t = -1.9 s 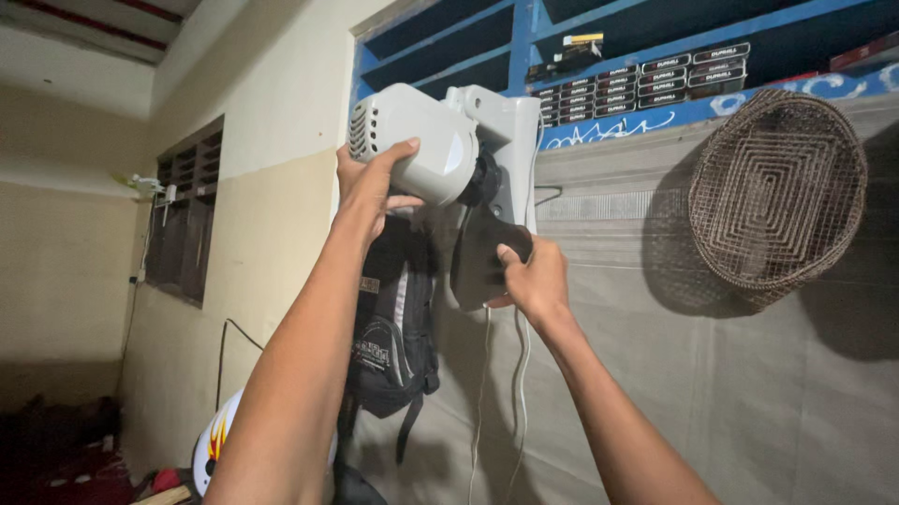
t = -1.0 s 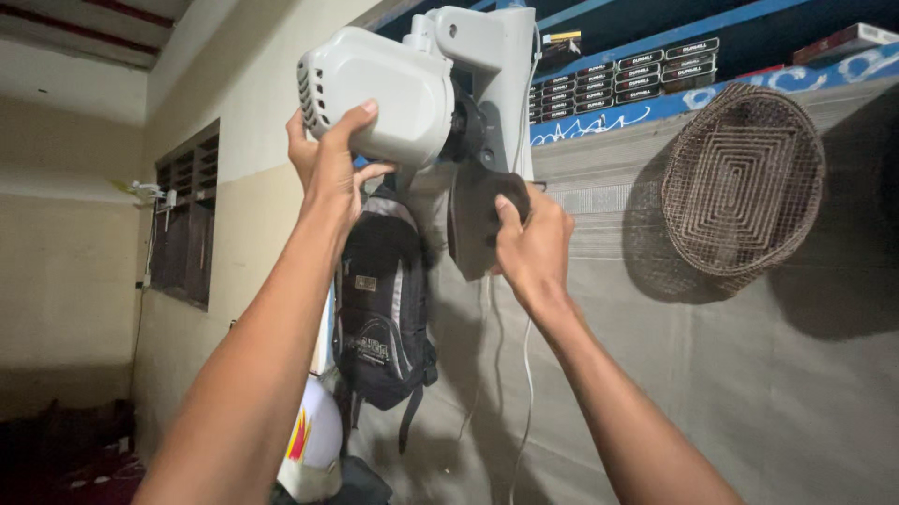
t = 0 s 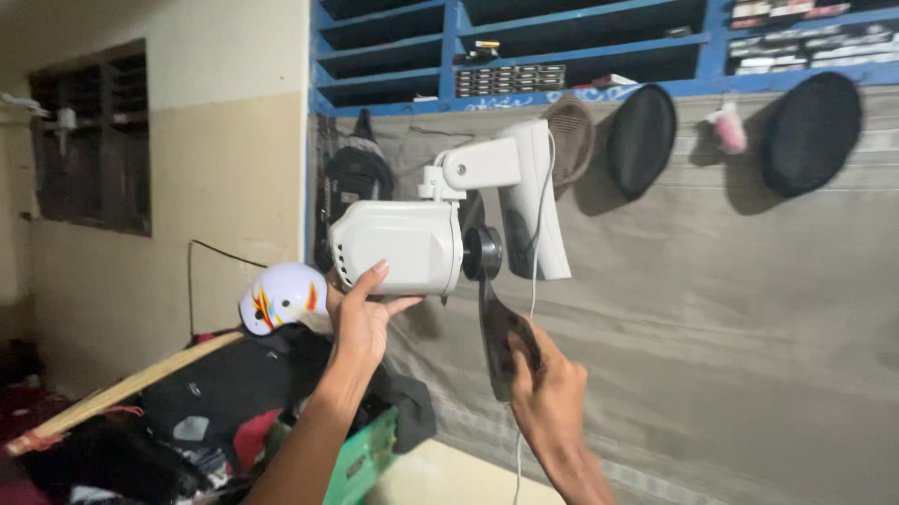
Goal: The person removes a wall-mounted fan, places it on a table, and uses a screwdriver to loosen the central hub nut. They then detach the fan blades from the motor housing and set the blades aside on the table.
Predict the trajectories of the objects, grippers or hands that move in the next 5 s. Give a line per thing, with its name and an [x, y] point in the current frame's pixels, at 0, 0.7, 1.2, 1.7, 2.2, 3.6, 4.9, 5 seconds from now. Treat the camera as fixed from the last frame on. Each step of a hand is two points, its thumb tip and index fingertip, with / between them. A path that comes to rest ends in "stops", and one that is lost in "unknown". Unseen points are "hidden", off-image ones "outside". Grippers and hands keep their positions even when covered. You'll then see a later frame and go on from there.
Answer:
white wall fan with dark blades: [457, 245] outside outside hidden hidden outside outside outside
black fan hub nut: [492, 252] outside hidden hidden hidden hidden outside outside
left hand: [382, 268]/[362, 247] [460, 491]/[474, 447] outside outside outside outside outside outside
right hand: [519, 347]/[522, 317] outside outside unknown

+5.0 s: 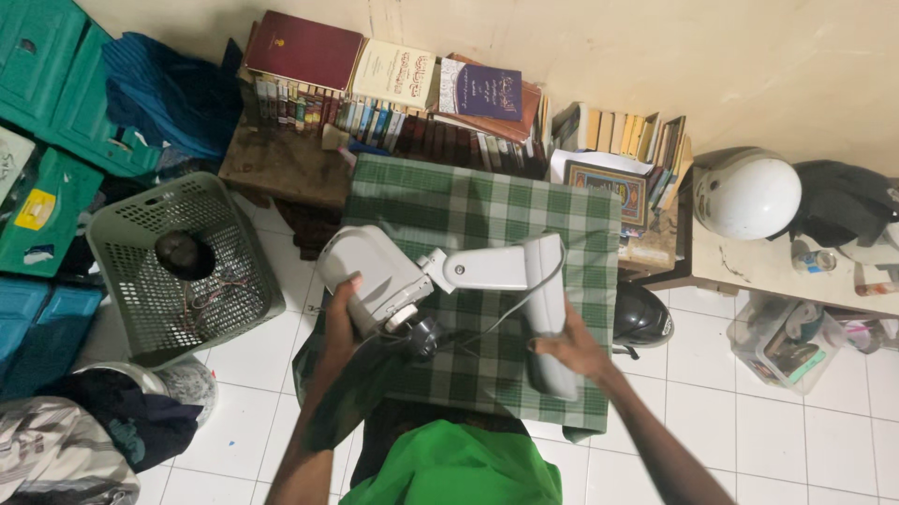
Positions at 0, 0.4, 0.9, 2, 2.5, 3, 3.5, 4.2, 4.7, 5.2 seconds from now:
white wall fan with dark blades: [433, 288] [448, 282] [459, 269] [441, 273] [441, 273] [441, 273] [441, 273] [441, 273] [442, 271] [435, 270]
black fan hub nut: [428, 339] [429, 329] [440, 293] [425, 289] [425, 289] [425, 289] [425, 289] [425, 289] [424, 284] [413, 287]
left hand: [352, 282]/[371, 280] [371, 266]/[403, 278] [393, 223]/[428, 234] [366, 341]/[367, 337] [423, 410]/[424, 404] [512, 427]/[522, 406] [632, 416]/[626, 355] [426, 363]/[424, 352] [431, 308]/[374, 317] [436, 290]/[377, 305]
right hand: [533, 347]/[552, 286] [570, 320]/[567, 250] [554, 304]/[554, 262] [458, 323]/[465, 309] [447, 317]/[445, 315] [520, 344]/[514, 331] [557, 451]/[550, 444] [673, 379]/[686, 367] [580, 347]/[576, 336] [550, 340]/[576, 330]

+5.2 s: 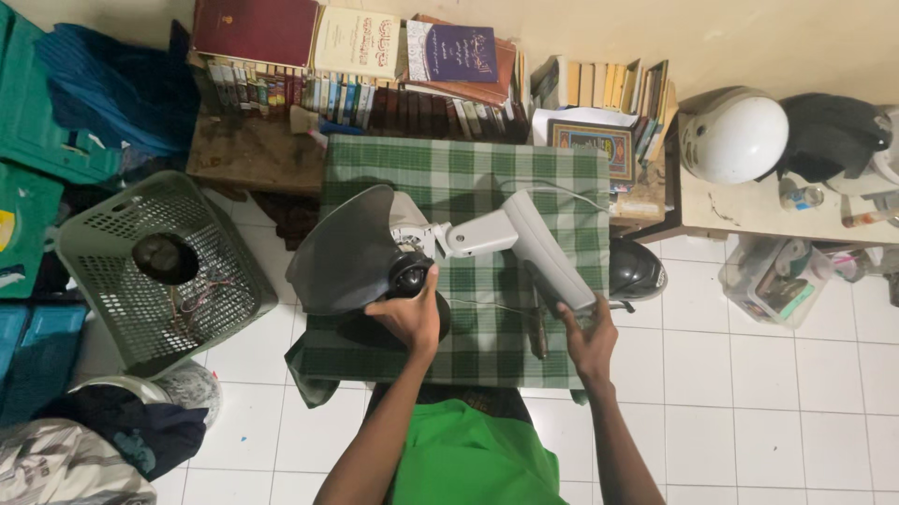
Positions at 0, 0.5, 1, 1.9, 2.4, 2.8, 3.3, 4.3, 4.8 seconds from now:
dark-handled screwdriver: [539, 328] [539, 328] [539, 332] [505, 356] [516, 322] [502, 302] [507, 302] [520, 245] [504, 241]
black fan hub nut: [412, 278] [424, 276] [415, 289] [415, 278] [410, 294] stops
left hand: [437, 270]/[378, 292] [395, 295]/[394, 290] [337, 288]/[333, 278] [322, 261]/[322, 268] [335, 257]/[321, 241] [484, 285]/[476, 258] [499, 266]/[501, 255] [451, 290]/[452, 282] [445, 275]/[449, 267]
right hand: [562, 307]/[588, 293] [558, 309]/[579, 308] [529, 347]/[550, 345] [515, 375]/[500, 372] [519, 324]/[504, 338] [498, 322]/[488, 320] [497, 315]/[487, 310] [539, 237]/[539, 233] [519, 231]/[531, 223]

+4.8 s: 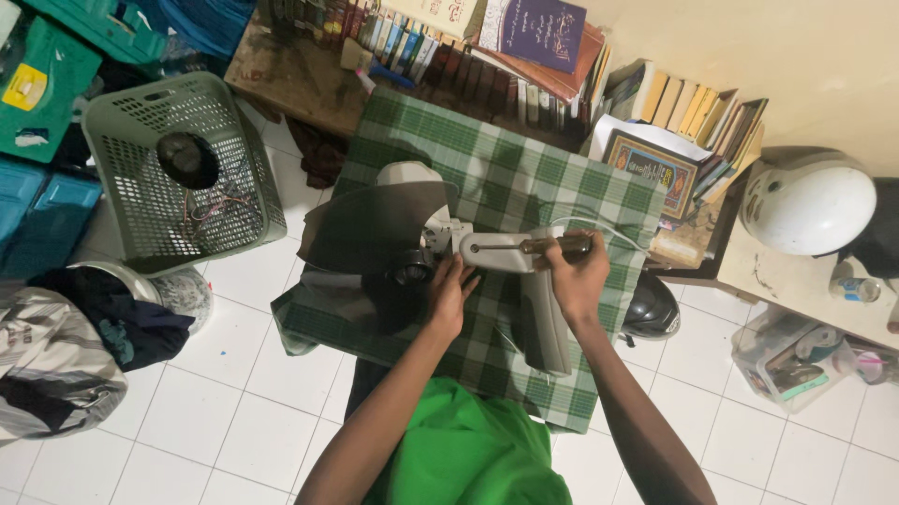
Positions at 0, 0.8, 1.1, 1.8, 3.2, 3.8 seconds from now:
dark-handled screwdriver: [534, 245] [494, 233] [491, 233] [527, 223] [490, 316] [466, 338]
left hand: [456, 259]/[463, 253] [461, 259]/[469, 255] [465, 259]/[473, 256] [434, 300]/[436, 286] [404, 302]/[409, 289] [339, 263]/[350, 249]
right hand: [552, 241]/[568, 236] [485, 228]/[514, 216] [489, 231]/[508, 216] [549, 216]/[563, 226] [509, 341]/[496, 339] [402, 284]/[411, 285]

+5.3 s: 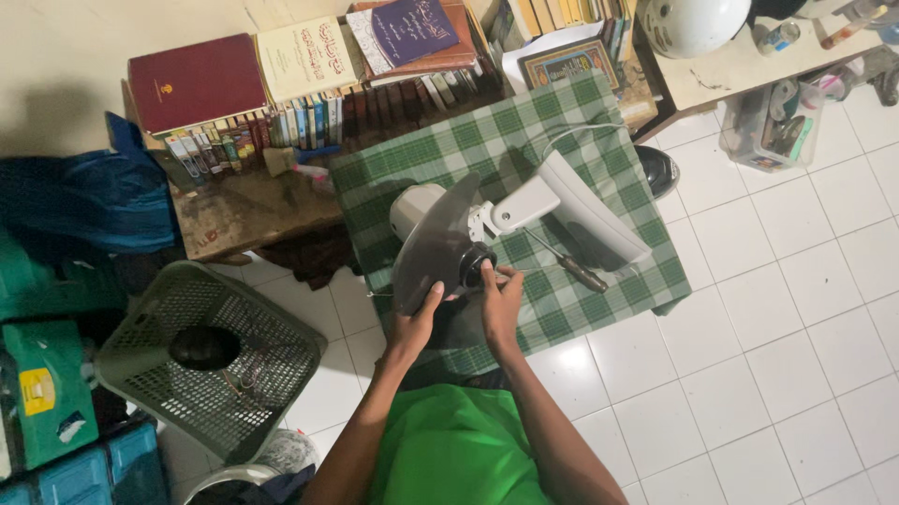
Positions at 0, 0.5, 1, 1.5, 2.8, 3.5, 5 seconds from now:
white wall fan with dark blades: [485, 234] [491, 237] [493, 234] [490, 248] [464, 220] [468, 216] [463, 210]
black fan hub nut: [480, 268] [488, 275] [489, 270] [490, 254] [458, 213] stops
left hand: [440, 287]/[441, 278] [438, 276]/[448, 266] [451, 252]/[454, 237] [460, 265]/[466, 265] [430, 228]/[456, 229] [443, 240]/[457, 247] [454, 244]/[464, 237]
right hand: [488, 264]/[497, 269] [486, 273]/[506, 269] [486, 271]/[497, 270] [477, 258]/[503, 253] [454, 222]/[463, 200] [455, 216]/[466, 196] [454, 208]/[482, 201]

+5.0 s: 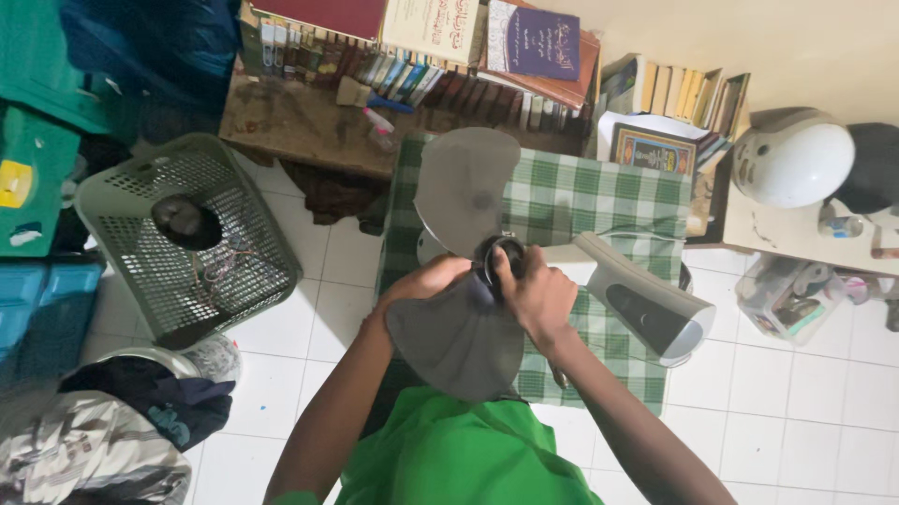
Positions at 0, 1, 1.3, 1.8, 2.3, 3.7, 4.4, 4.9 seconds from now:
left hand: [478, 290]/[490, 286] [467, 273]/[474, 286] [463, 272]/[475, 284] [464, 267]/[475, 280] [462, 265]/[475, 279] [462, 268]/[474, 283] [460, 265]/[472, 277] [460, 262]/[468, 277]
right hand: [497, 256]/[527, 264] [505, 294]/[521, 264] [494, 280]/[525, 279] [499, 298]/[522, 263] [499, 292]/[515, 276] [498, 294]/[520, 272] [491, 270]/[517, 298] [493, 279]/[520, 264]

